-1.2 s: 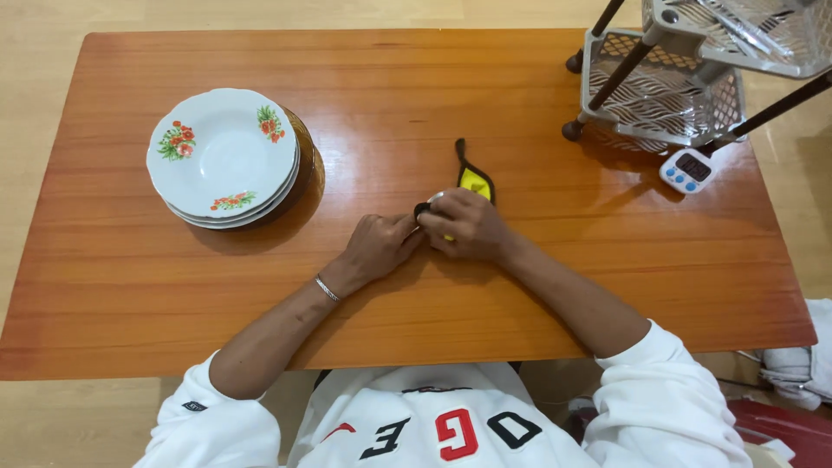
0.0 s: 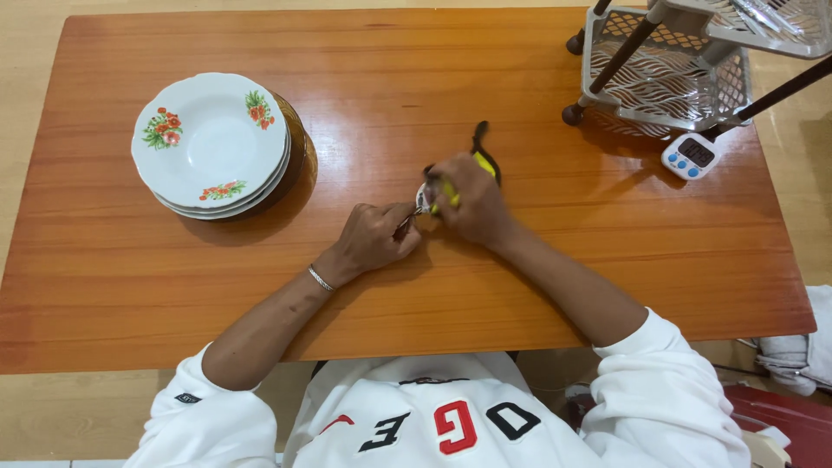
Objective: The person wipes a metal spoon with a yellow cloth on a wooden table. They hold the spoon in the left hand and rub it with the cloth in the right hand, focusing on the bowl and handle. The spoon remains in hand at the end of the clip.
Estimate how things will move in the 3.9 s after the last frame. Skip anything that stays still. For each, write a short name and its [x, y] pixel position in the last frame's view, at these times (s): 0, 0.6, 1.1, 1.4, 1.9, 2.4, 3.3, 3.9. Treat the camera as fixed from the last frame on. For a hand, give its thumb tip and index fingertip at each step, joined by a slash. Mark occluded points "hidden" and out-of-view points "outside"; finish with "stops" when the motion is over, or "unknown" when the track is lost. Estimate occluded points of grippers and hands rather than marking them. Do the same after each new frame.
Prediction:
metal spoon: [413, 212] [420, 210] [425, 204] [419, 205] [419, 198] [419, 191] [423, 185] [424, 182]
yellow cloth with black trim: [468, 179] [466, 175] [476, 175] [471, 176] [477, 173] [471, 181] [491, 163] [489, 170]
left hand: [416, 220]/[414, 214] [413, 216]/[414, 216] [415, 212]/[419, 211] [413, 212]/[417, 211] [409, 205]/[427, 201] [417, 201]/[433, 199] [416, 198]/[434, 200] [417, 195]/[430, 186]
right hand: [435, 189]/[430, 169] [437, 179]/[434, 164] [454, 170]/[452, 149] [445, 172]/[439, 159] [458, 159]/[454, 147] [424, 184]/[423, 174] [455, 157]/[453, 150] [455, 170]/[452, 169]

